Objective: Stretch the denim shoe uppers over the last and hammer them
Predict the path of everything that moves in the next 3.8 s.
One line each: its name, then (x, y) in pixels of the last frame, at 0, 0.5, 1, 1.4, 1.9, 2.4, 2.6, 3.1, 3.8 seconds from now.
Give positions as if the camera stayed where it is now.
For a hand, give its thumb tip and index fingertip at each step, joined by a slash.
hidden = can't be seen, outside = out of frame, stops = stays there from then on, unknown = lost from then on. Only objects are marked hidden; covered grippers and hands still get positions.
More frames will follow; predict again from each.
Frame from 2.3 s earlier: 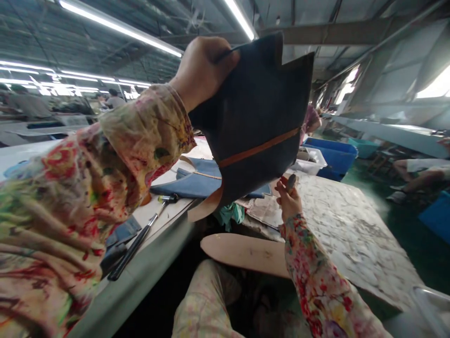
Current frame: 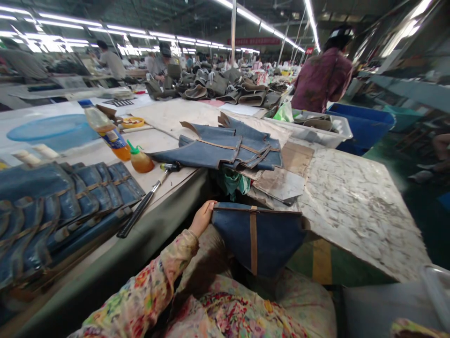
blue denim shoe upper with tan strips: (257, 237) (257, 236) (262, 236) (256, 234) (252, 227) (252, 225) (251, 225) (255, 230) (253, 238)
small metal hand tool: hidden hidden hidden (308, 252) (308, 252) (301, 232) (297, 227) (280, 226) (262, 222)
left hand: (213, 203)/(218, 204) (217, 198)/(220, 196) (276, 222)/(287, 211) (276, 233)/(284, 223) (289, 240)/(290, 229) (296, 240)/(295, 230) (291, 239)/(293, 229) (272, 232)/(276, 225) (245, 233)/(252, 221)

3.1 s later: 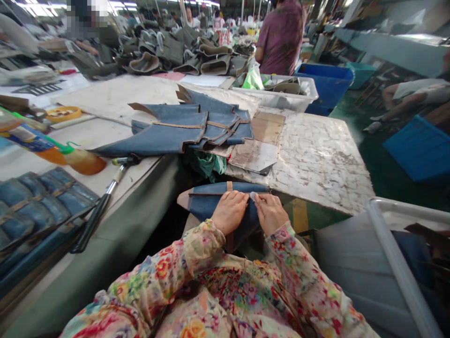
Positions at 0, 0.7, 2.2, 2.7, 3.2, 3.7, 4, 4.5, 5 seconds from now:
small metal hand tool: (254, 197) (236, 198) (245, 197) (223, 198) (201, 199) (197, 197) (226, 195) (239, 202) (248, 204)
left hand: (246, 205)/(250, 197) (221, 212)/(226, 199) (223, 207)/(228, 199) (214, 208)/(220, 198) (193, 208)/(199, 199) (191, 207)/(193, 196) (193, 208)/(195, 197) (114, 200)/(108, 192) unknown
right hand: (257, 204)/(250, 196) (241, 205)/(235, 196) (251, 203)/(245, 197) (229, 202)/(222, 198) (204, 202)/(200, 202) (200, 199)/(195, 198) (229, 199)/(222, 197) (244, 209)/(238, 200) (253, 213)/(248, 204)

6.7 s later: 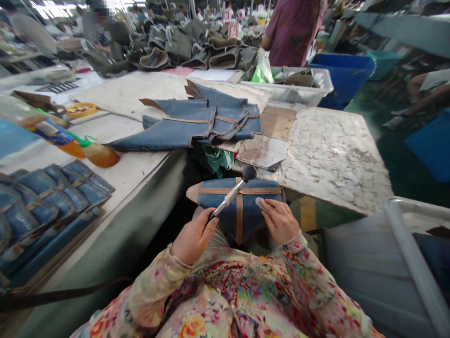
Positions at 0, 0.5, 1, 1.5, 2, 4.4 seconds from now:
blue denim shoe upper with tan strips: (177, 131) (177, 131) (177, 131) (177, 131) (177, 131) (174, 118)
mallet with black grip: (220, 207) (253, 204) (212, 192) (115, 185) (97, 196) (97, 196)
small metal hand tool: (260, 203) (262, 205) (268, 206) (281, 195) (281, 186) (306, 181)
left hand: (215, 221)/(216, 213) (247, 213)/(242, 215) (212, 203)/(211, 201) (121, 197)/(117, 186) (191, 198)/(191, 191) (180, 118)/(180, 124)
right hand: (265, 213)/(259, 202) (267, 215)/(261, 204) (269, 215)/(269, 200) (279, 201)/(279, 194) (274, 187)/(272, 184) (309, 186)/(303, 182)

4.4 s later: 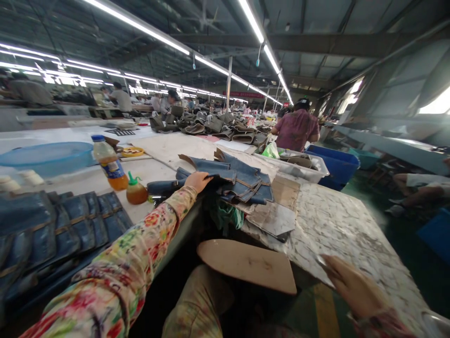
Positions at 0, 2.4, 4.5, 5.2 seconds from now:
blue denim shoe upper with tan strips: (207, 176) (268, 153) (248, 191) (249, 258)
small metal hand tool: (323, 262) (303, 212) (318, 174) (267, 227)
left hand: (214, 177)/(210, 181) (262, 77)/(244, 86) (173, 199)/(175, 194) (203, 269)/(202, 263)
right hand: (327, 268)/(320, 262) (298, 207)/(291, 209) (295, 179)/(303, 177) (268, 232)/(276, 235)

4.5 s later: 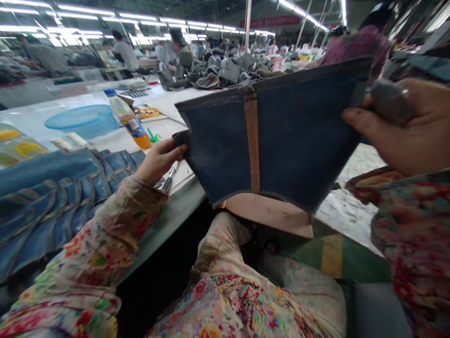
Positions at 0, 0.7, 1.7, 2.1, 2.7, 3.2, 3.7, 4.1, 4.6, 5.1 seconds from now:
blue denim shoe upper with tan strips: (271, 141) (266, 207) (268, 217) (268, 218) (268, 218) (267, 214) (266, 212) (265, 212) (269, 217) (267, 220)
small metal hand tool: (389, 100) (289, 181) (323, 245) (325, 221) (324, 223) (344, 235) (316, 220) (302, 220) (280, 214) (276, 213)
left hand: (189, 148)/(191, 145) (224, 213)/(223, 209) (280, 224)/(289, 212) (275, 224)/(288, 216) (280, 223)/(286, 215) (304, 231)/(306, 220) (311, 232)/(310, 227) (296, 226)/(298, 220) (271, 217)/(276, 212) (258, 227)/(266, 215)
right hand: (346, 112)/(356, 113) (290, 185)/(299, 188) (315, 241)/(311, 231) (315, 218)/(310, 214) (315, 220)/(311, 215) (333, 228)/(322, 222) (320, 228)/(319, 217) (306, 228)/(302, 219) (282, 221)/(277, 212) (280, 220)/(275, 211)

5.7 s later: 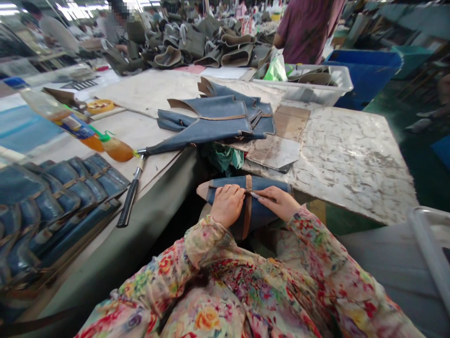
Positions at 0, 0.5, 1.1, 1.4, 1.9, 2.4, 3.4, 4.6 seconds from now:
mallet with black grip: (134, 184) (134, 184) (134, 184) (134, 184) (134, 184) (134, 184) (134, 184) (191, 193)
small metal hand tool: (259, 196) (254, 197) (252, 191) (261, 195) (249, 192) (230, 191) (240, 193) (264, 201)
left hand: (245, 196)/(245, 193) (246, 203)/(250, 199) (249, 203)/(251, 198) (244, 204)/(249, 196) (238, 203)/(244, 195) (222, 200)/(228, 192) (213, 200)/(216, 191) (191, 213)/(190, 209)
right hand: (260, 199)/(252, 194) (258, 201)/(252, 195) (255, 196)/(252, 190) (265, 201)/(261, 195) (255, 197)/(247, 192) (235, 195)/(228, 193) (246, 197)/(238, 194) (270, 209)/(262, 200)

